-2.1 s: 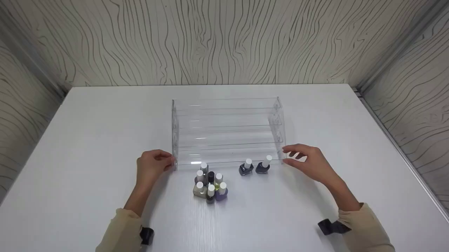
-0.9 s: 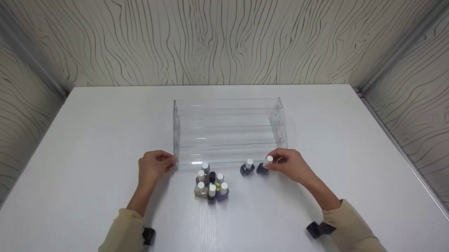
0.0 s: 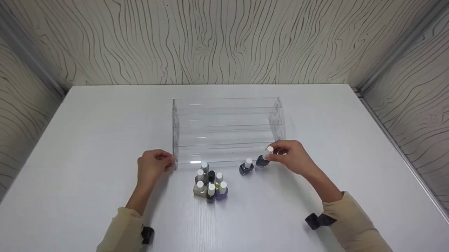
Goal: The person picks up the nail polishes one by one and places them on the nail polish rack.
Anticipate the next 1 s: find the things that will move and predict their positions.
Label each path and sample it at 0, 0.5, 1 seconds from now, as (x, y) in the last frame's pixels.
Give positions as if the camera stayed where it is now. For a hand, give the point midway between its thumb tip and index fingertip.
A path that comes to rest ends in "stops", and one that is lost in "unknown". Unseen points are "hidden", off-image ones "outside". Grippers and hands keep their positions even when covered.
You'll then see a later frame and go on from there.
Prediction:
navy nail polish bottle: (265, 157) (263, 144) (253, 127)
right hand: (271, 161) (270, 147) (260, 129)

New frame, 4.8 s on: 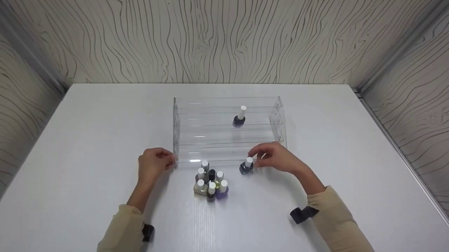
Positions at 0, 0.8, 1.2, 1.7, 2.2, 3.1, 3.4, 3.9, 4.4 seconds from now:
black nail polish bottle: (247, 166) (247, 166) (247, 166) (247, 166) (247, 166) (247, 164) (248, 159) (255, 143) (258, 131)
right hand: (257, 167) (254, 168) (253, 169) (253, 169) (253, 168) (254, 166) (255, 162) (261, 145) (265, 132)

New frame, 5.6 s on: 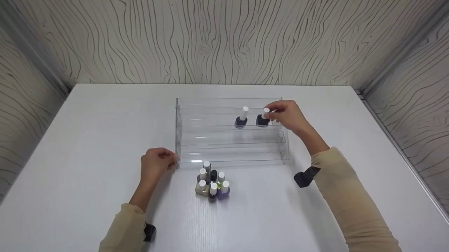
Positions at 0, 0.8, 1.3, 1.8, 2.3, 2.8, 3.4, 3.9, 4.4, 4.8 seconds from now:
right hand: (270, 118) (269, 121) (275, 123) (269, 135) (254, 155) (241, 178) (234, 191) (230, 193) stops

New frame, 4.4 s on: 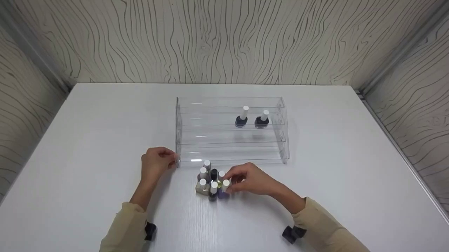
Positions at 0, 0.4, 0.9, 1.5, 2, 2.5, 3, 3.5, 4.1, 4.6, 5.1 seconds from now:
purple nail polish bottle: (224, 190) (224, 190) (226, 189) (231, 185) (238, 174) (257, 152) (272, 137) (281, 122) (282, 114) (282, 115) (280, 118)
right hand: (230, 193) (230, 193) (231, 191) (238, 188) (245, 177) (264, 155) (280, 139) (288, 124) (291, 115) (290, 118) (287, 120)

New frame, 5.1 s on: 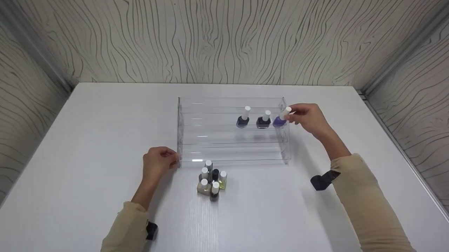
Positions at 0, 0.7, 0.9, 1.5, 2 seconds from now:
right hand: (289, 120) (290, 120) (291, 120) (292, 127) (275, 141)

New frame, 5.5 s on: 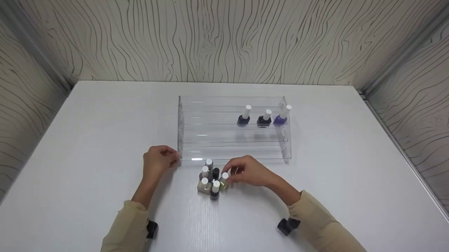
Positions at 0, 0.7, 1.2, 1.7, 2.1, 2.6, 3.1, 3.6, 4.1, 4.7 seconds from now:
yellow nail polish bottle: (223, 182) (223, 183) (225, 182) (230, 174) (236, 163) (244, 152) (249, 143) (249, 137) (246, 134) (245, 135)
right hand: (230, 184) (230, 184) (232, 183) (236, 175) (244, 165) (252, 153) (258, 144) (258, 138) (254, 134) (252, 137)

